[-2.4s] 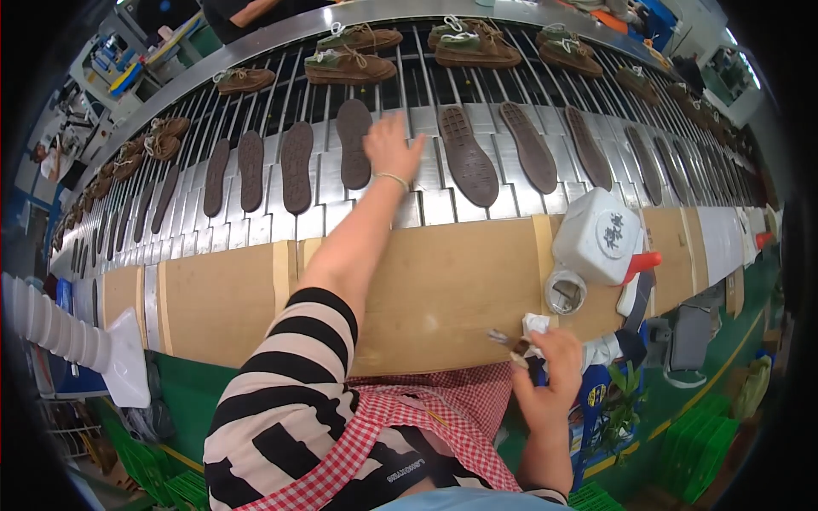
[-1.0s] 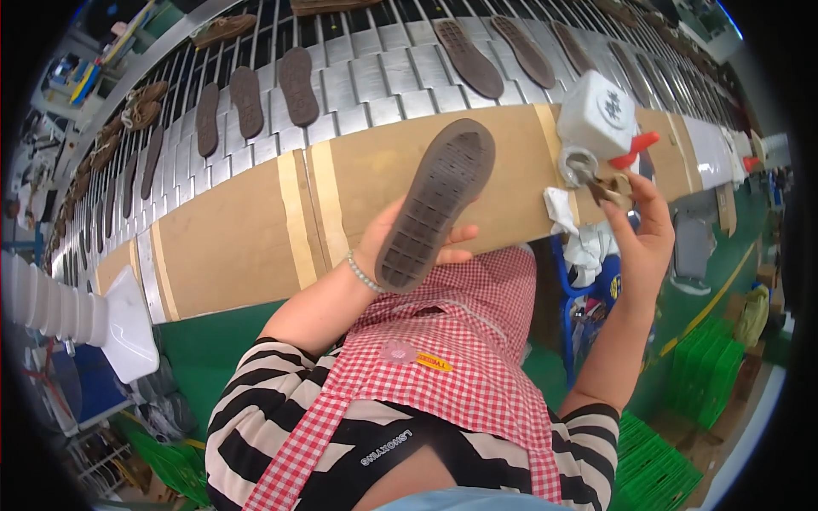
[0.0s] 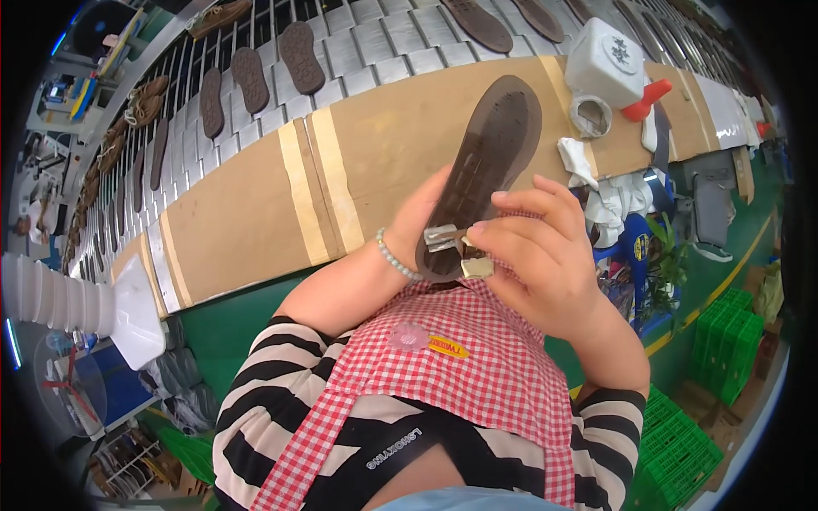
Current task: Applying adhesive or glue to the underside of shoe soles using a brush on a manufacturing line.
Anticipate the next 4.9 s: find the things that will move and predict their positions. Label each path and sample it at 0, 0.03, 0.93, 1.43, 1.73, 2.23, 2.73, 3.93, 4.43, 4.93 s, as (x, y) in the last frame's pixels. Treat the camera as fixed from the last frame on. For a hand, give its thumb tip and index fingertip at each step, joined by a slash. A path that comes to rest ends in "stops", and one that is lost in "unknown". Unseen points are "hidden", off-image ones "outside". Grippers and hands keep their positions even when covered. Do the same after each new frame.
small glue brush: (460, 243) (457, 246) (476, 269) (517, 226) (542, 202) (597, 146) (611, 120) (455, 209) (454, 213) (478, 219)
brown rubber shoe sole: (481, 172) (480, 173) (476, 165) (488, 174) (491, 177) (483, 182) (390, 136) (480, 158) (480, 164) (485, 174)
left hand: (457, 159)/(497, 165) (457, 158)/(496, 164) (448, 147)/(513, 145) (465, 160)/(523, 159) (469, 166)/(520, 166) (459, 154)/(522, 163) (335, 96)/(379, 70) (459, 126)/(500, 119) (461, 128)/(511, 125) (470, 128)/(514, 129)
right hand: (498, 260)/(482, 232) (492, 267)/(475, 241) (498, 290)/(513, 248) (530, 251)/(557, 212) (561, 230)/(586, 192) (609, 169)/(628, 133) (616, 131)/(626, 110) (498, 231)/(480, 195) (492, 243)/(476, 210) (515, 257)/(497, 241)

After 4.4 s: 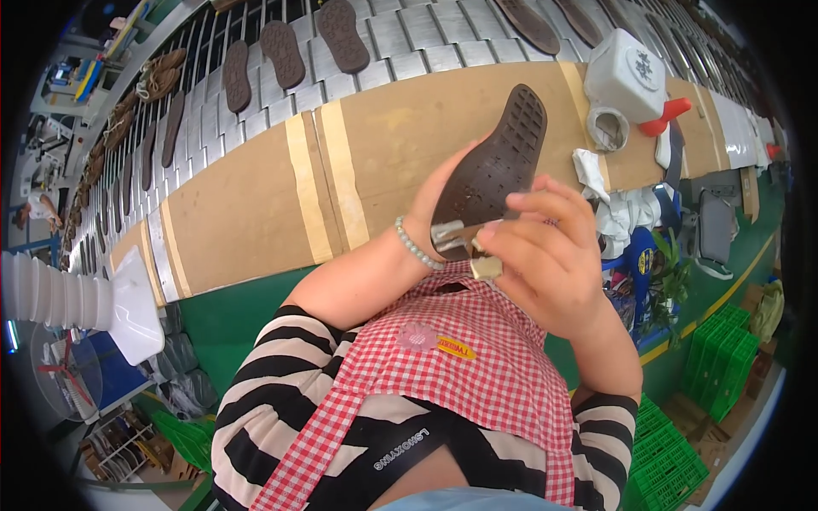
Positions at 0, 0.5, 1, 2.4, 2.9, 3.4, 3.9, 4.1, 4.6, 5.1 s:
small glue brush: (465, 239) (488, 246) (506, 234) (567, 179) (620, 190) (643, 153) (637, 145) (636, 157) (584, 178) (518, 212)
brown rubber shoe sole: (492, 172) (496, 184) (488, 152) (479, 125) (481, 7) stops
brown rubber shoe sole: (343, 34) (343, 34) (343, 34) (343, 34) (329, 5) (304, 22) (360, 116) (381, 137) (513, 190) (509, 181)
left hand: (478, 143)/(530, 145) (488, 146)/(534, 153) (470, 120)/(529, 125) (449, 94)/(498, 96) outside (302, 19)/(310, 5) (337, 107)/(391, 87) (362, 121)/(411, 108) (491, 169)/(541, 186) (485, 165)/(536, 174)
right hand: (500, 270)/(488, 241) (520, 287)/(505, 271) (517, 259)/(544, 218) (576, 209)/(610, 161) (617, 221)/(643, 184) (644, 167)/(661, 143) (638, 154)/(655, 139) (634, 166)/(651, 154) (610, 209)/(623, 169) (551, 244)/(548, 209)

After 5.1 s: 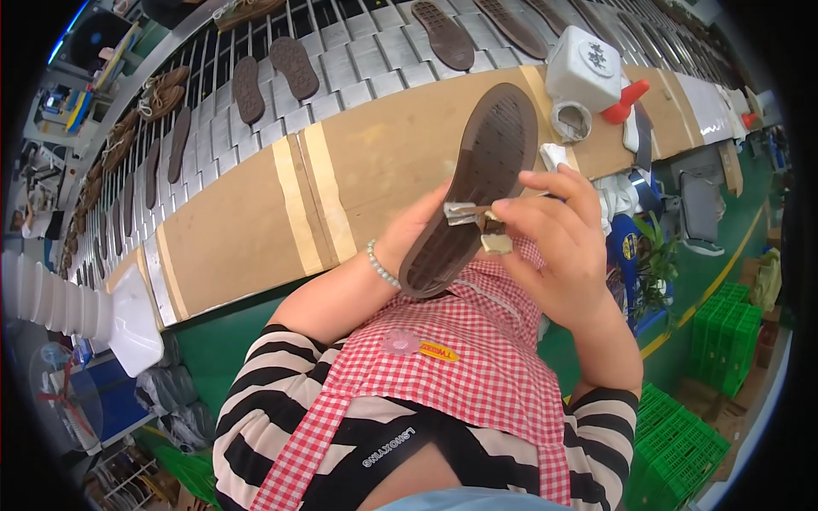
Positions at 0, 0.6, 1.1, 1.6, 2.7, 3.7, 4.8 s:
small glue brush: (478, 216) (436, 273) (475, 263) (476, 246) (604, 128) (569, 164) (438, 252)
brown rubber shoe sole: (470, 189) (464, 186) (453, 175) (454, 179) (426, 140) (447, 182) (465, 194)
left hand: (448, 177)/(497, 179) (450, 168)/(502, 170) (434, 149)/(491, 147) (435, 158)/(491, 154) (405, 131)/(448, 113) (406, 154)/(464, 147) (434, 161)/(480, 153)
right hand: (515, 242)/(503, 210) (473, 296)/(456, 282) (493, 289)/(510, 242) (497, 268)/(510, 228) (611, 146)/(624, 118) (578, 187)/(595, 143) (475, 280)/(458, 261)

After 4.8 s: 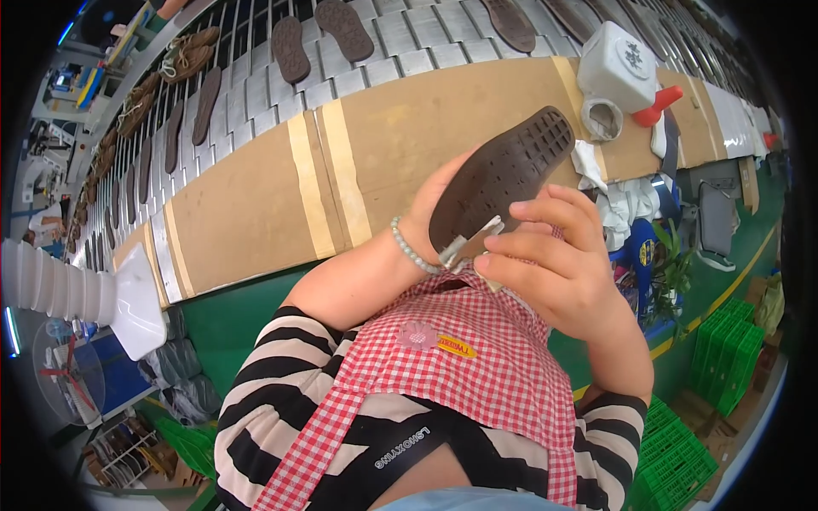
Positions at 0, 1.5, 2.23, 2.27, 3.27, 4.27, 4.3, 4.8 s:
small glue brush: (473, 247) (580, 179) (594, 178) (600, 164) (635, 145) (489, 202) (492, 194) (459, 242)
brown rubber shoe sole: (500, 183) (504, 160) outside stops
brown rubber shoe sole: (344, 29) (344, 29) (334, 3) (315, 6) (391, 159) (491, 168) (492, 166) (485, 164)
left hand: (474, 148)/(523, 146) (431, 126)/(510, 131) (373, 14)/(338, 0) (357, 16)/(329, 2) (363, 134)/(423, 122) (461, 157)/(507, 167) (462, 156)/(509, 166) (466, 150)/(503, 158)
right hand: (506, 279)/(493, 259) (589, 215)/(621, 173) (594, 215)/(617, 178) (610, 202)/(634, 168) (639, 153)/(653, 133) (529, 230)/(514, 194) (530, 225)/(517, 189) (502, 258)/(484, 227)

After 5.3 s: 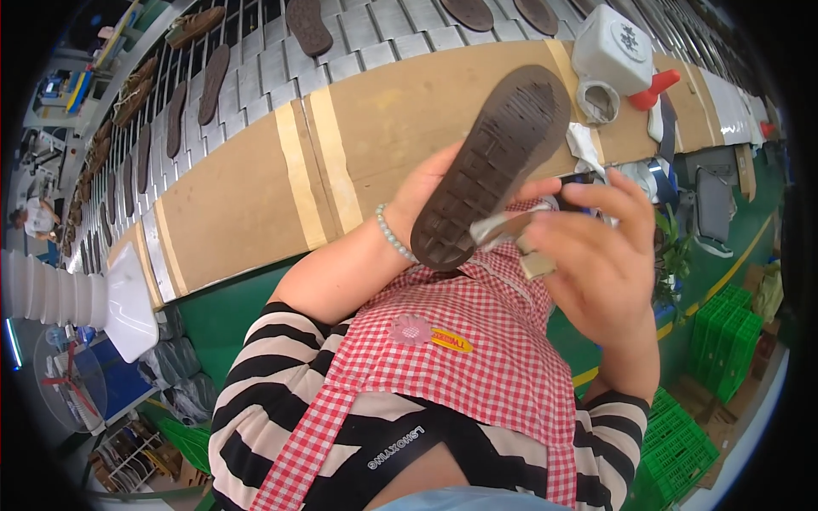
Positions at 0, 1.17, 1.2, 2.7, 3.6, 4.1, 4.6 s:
small glue brush: (507, 233) (567, 172) (577, 162) (486, 181) (451, 248) (476, 238) (519, 228)
brown rubber shoe sole: (491, 167) (513, 169) (514, 170) (476, 153) (474, 162) (482, 183) (468, 155)
left hand: (478, 137)/(535, 147) (472, 148)/(529, 145) (471, 149)/(528, 147) (452, 130)/(503, 118) (464, 132)/(517, 138) (473, 142)/(529, 152) (445, 114)/(513, 113)
right hand: (549, 254)/(541, 229) (586, 192)/(612, 155) (590, 185)/(616, 149) (522, 213)/(519, 171) (490, 275)/(475, 256) (513, 276)/(496, 260) (535, 262)/(561, 214)

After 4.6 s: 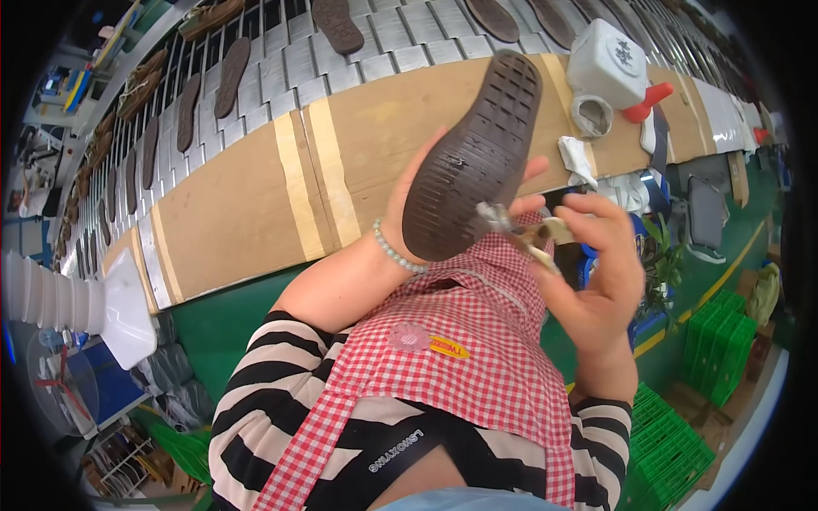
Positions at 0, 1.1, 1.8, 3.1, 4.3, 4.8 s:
small glue brush: (519, 231) (550, 192) (568, 212) (644, 151) (458, 234) (472, 251)
brown rubber shoe sole: (474, 160) (511, 157) (448, 17) stops
brown rubber shoe sole: (337, 23) (337, 23) (337, 23) (417, 139) (480, 155) (487, 179)
left hand: (449, 123)/(513, 123) (439, 135)/(514, 137) outside (383, 125)/(438, 120) (456, 147)/(492, 143) (477, 161)/(521, 173)
right hand: (533, 265)/(559, 217) (566, 216)/(593, 175) (571, 238)/(607, 197) (653, 168)/(664, 144) (503, 257)/(487, 222) (504, 295)/(485, 277)

